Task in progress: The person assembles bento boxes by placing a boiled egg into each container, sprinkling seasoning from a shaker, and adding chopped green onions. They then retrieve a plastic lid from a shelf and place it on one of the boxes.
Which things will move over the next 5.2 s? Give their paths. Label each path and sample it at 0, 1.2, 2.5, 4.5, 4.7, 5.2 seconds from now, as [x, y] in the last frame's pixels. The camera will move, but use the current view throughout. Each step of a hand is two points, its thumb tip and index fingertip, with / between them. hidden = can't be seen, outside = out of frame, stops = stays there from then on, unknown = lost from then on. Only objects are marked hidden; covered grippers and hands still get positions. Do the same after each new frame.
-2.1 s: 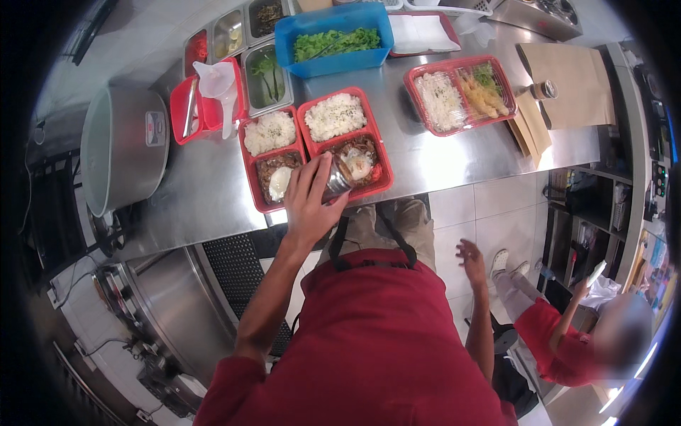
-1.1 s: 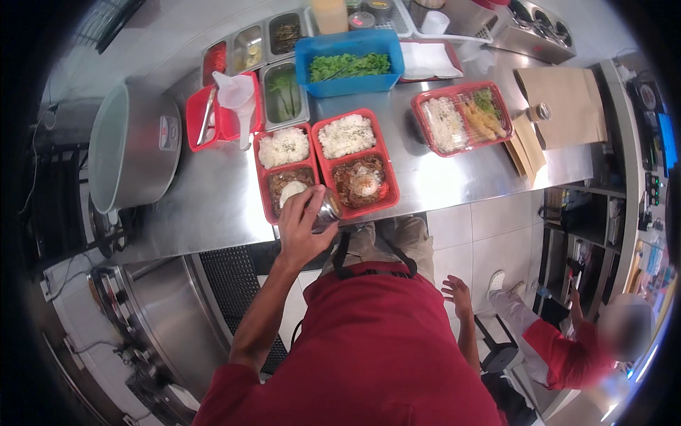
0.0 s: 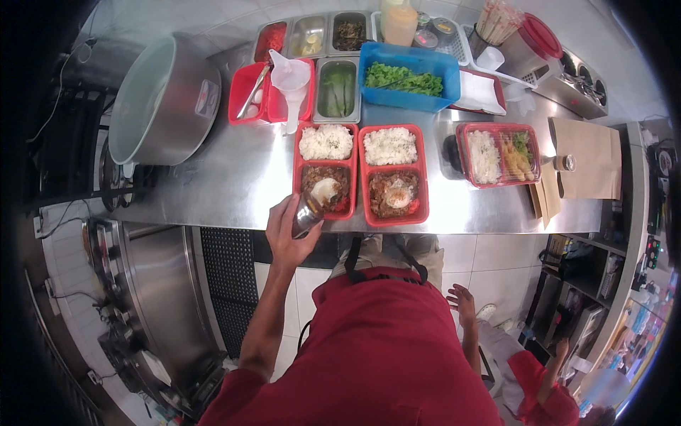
metal shaker with yellow label: [308, 215] [291, 204] [461, 31] [449, 46] stops
metal shaker with red label: [425, 40] [425, 40] hidden [396, 213] [395, 201] [378, 214]
left hand: [316, 222]/[297, 196] [302, 211]/[283, 186] [464, 53]/[445, 18] [401, 224]/[398, 188] [396, 214]/[396, 180] [383, 225]/[385, 193]
right hand: [456, 288]/[454, 284] [459, 285]/[457, 281] [500, 252]/[495, 250] [468, 246]/[466, 226] [475, 262]/[472, 251] [457, 286]/[453, 282]

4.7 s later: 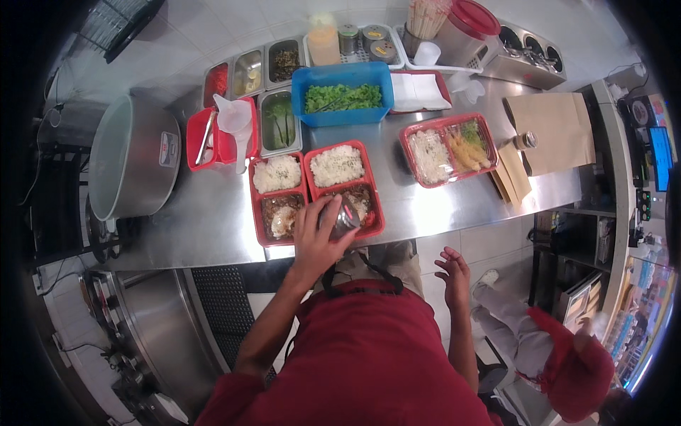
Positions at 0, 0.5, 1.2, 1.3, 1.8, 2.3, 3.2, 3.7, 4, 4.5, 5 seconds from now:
metal shaker with red label: [342, 219] [329, 234] [333, 225] [335, 226] [338, 210] [318, 220] [271, 234] [281, 224] [270, 223] [266, 244] [272, 237]
left hand: [351, 230]/[340, 199] [342, 243]/[335, 213] [342, 238]/[341, 208] [344, 238]/[344, 208] [347, 220]/[345, 190] [333, 226]/[326, 199] [284, 240]/[249, 222] [293, 227]/[265, 207] [281, 226]/[254, 206] [277, 245]/[251, 226] [284, 242]/[260, 223]
right hand: [449, 260]/[445, 250] [441, 285]/[436, 282] [445, 287]/[440, 285] [447, 286]/[442, 283] [443, 291]/[439, 287] [445, 289]/[440, 285] [447, 268]/[443, 266] stops

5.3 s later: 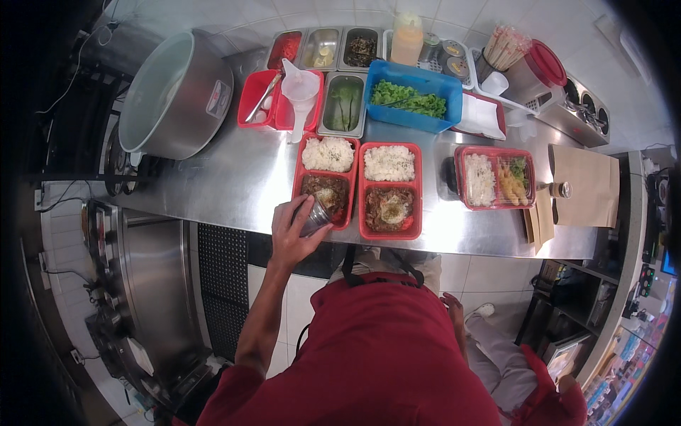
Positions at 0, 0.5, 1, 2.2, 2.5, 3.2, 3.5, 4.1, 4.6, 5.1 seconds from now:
metal shaker with red label: [312, 215] [304, 197] [297, 224] [434, 60] stops
metal shaker with yellow label: [451, 50] [451, 50] [451, 50] [451, 50] [452, 51] [499, 236] [415, 240] [380, 228] [377, 223] [354, 235]
left hand: [325, 226]/[311, 198] [318, 207]/[306, 178] [310, 229]/[288, 203] [438, 61]/[425, 48] [450, 61]/[440, 46] [490, 255]/[496, 207] [421, 262]/[403, 216] [376, 240]/[379, 206] [375, 234]/[377, 201] [358, 245]/[346, 213]
right hand: [447, 296]/[444, 292] [453, 288]/[450, 284] [450, 290]/[446, 287] [494, 276]/[487, 274] [501, 270]/[496, 269] [480, 215]/[469, 215] [434, 222]/[427, 221] [496, 226]/[492, 223] stops

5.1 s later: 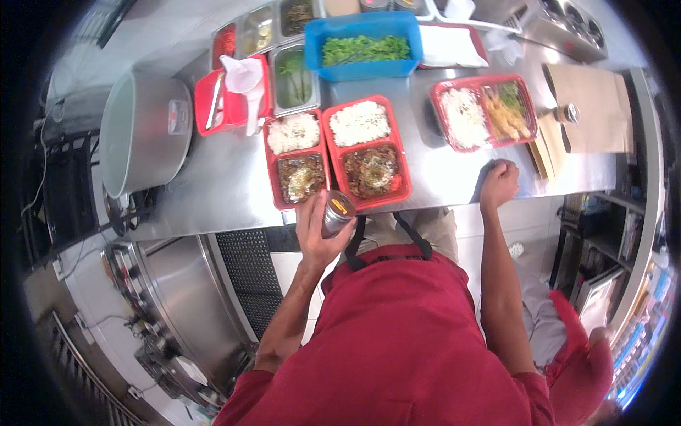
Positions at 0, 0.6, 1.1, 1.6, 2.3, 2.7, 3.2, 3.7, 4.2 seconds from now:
metal shaker with yellow label: [336, 212] [292, 196] [287, 213] [279, 217] [378, 2] outside stops
left hand: [348, 219]/[322, 191] [306, 203]/[271, 185] [301, 215]/[270, 199] [294, 218]/[261, 207] [398, 26]/outside outside [385, 22]/[373, 3] [277, 216]/[270, 214] [291, 208]/[293, 200]
right hand: [503, 164]/[500, 163] [507, 163]/[502, 161] [506, 163]/[502, 162] [507, 163]/[503, 162] [514, 168]/[510, 169] [512, 172]/[510, 174] [518, 176]/[511, 175] [490, 185]/[484, 183] [415, 179]/[411, 174]

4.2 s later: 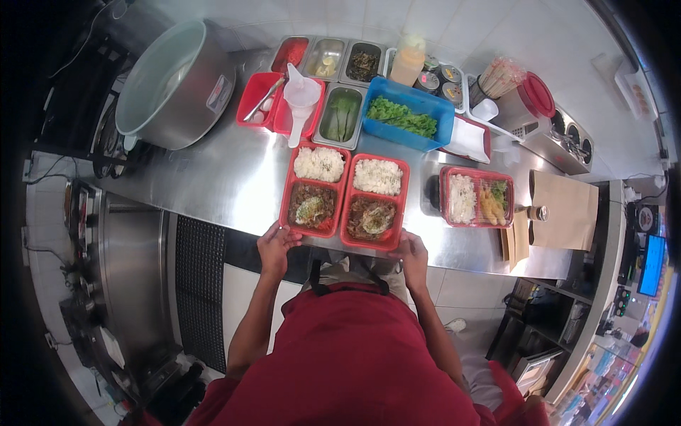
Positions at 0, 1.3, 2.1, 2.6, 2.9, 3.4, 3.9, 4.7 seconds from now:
small metal tongs: [342, 122] [339, 116] [336, 107] [334, 114] [333, 112] [325, 107] [326, 212] [360, 226]
left hand: [285, 226]/[288, 220] [340, 131]/[328, 128] [318, 111]/[319, 103] [316, 122]/[317, 115] [315, 122]/[313, 115] [310, 119]/[311, 108] [321, 212]/[326, 194] [342, 247]/[343, 233]
right hand: [404, 236]/[399, 232] [467, 246]/[461, 248] stops

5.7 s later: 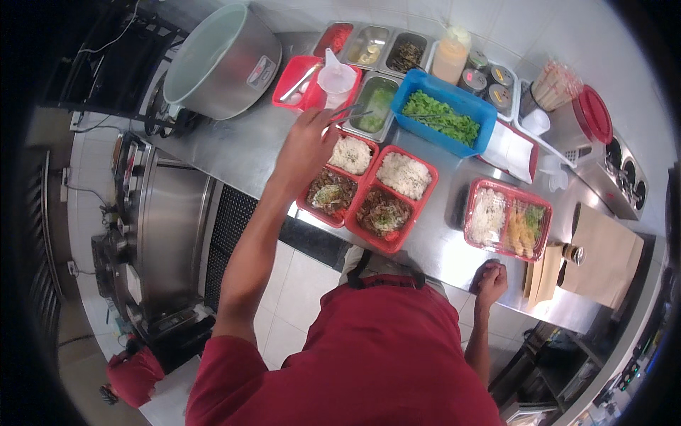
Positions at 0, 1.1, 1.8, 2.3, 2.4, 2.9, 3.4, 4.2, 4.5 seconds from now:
small metal tongs: [350, 116] [367, 122] [365, 115] [376, 93] [379, 94] [376, 93] [364, 86] [295, 174] [309, 199]
left hand: [335, 127]/[334, 114] [357, 121]/[350, 121] [351, 116]/[352, 110] [364, 98]/[363, 92] [365, 98]/[364, 92] [361, 99]/[362, 92] [350, 100]/[352, 87] [279, 190]/[279, 177] [296, 216]/[296, 203]

